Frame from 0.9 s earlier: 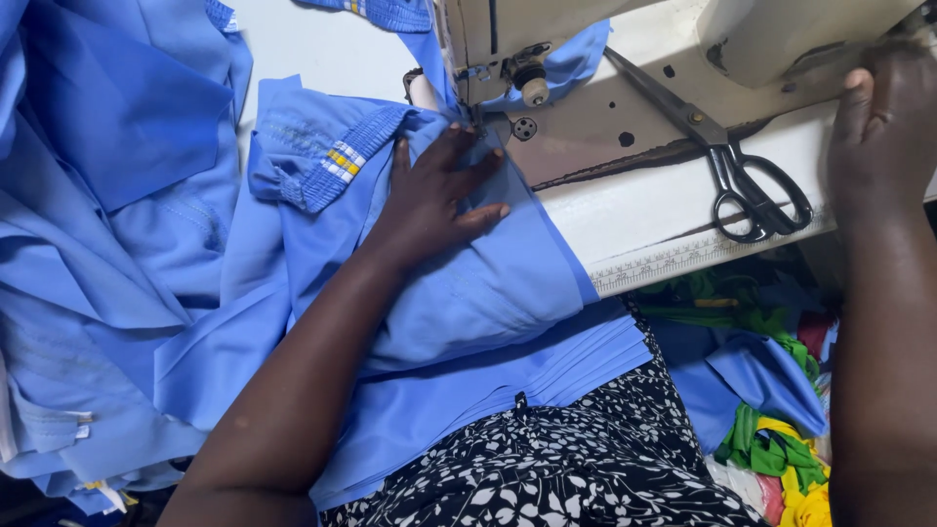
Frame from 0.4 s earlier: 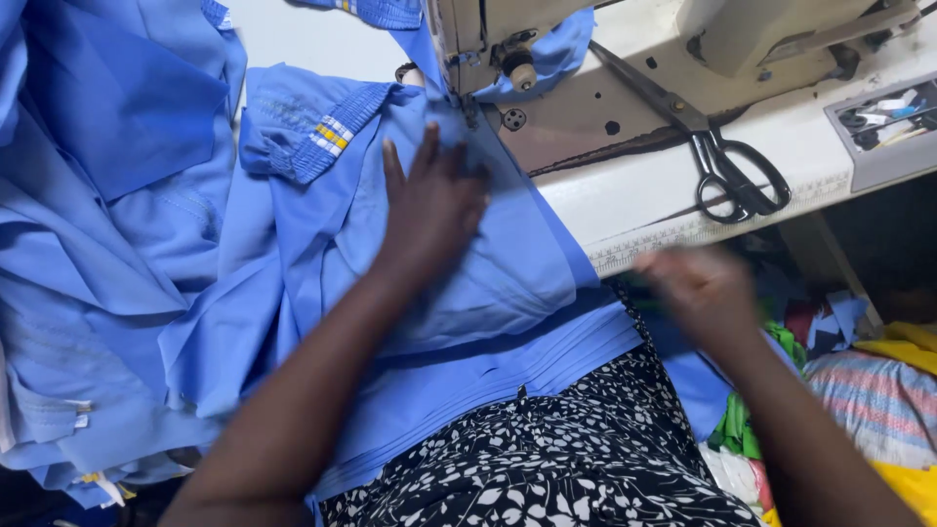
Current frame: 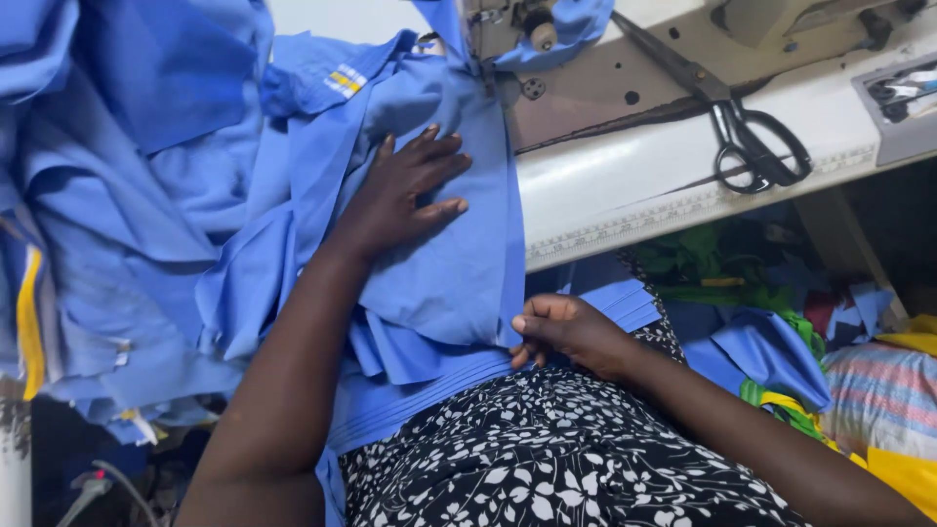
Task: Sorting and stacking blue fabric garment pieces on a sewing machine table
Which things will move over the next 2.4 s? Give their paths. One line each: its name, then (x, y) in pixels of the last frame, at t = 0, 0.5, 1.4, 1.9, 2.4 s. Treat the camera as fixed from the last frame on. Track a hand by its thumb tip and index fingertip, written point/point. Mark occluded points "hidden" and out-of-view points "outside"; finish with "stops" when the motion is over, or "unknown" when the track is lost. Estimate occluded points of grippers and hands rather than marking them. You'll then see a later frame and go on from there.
blue garment with striped elastic waistband: (403, 212) (403, 217) (405, 224) (412, 210) (395, 181)
left hand: (468, 207)/(473, 166) (467, 314)/(498, 248) (505, 302)/(513, 251) (509, 262)/(513, 211) (493, 209)/(495, 167)
right hand: (519, 320)/(521, 328) (555, 330)/(545, 276) (561, 344)/(545, 329) (559, 327)/(548, 319) (536, 283)/(525, 224)

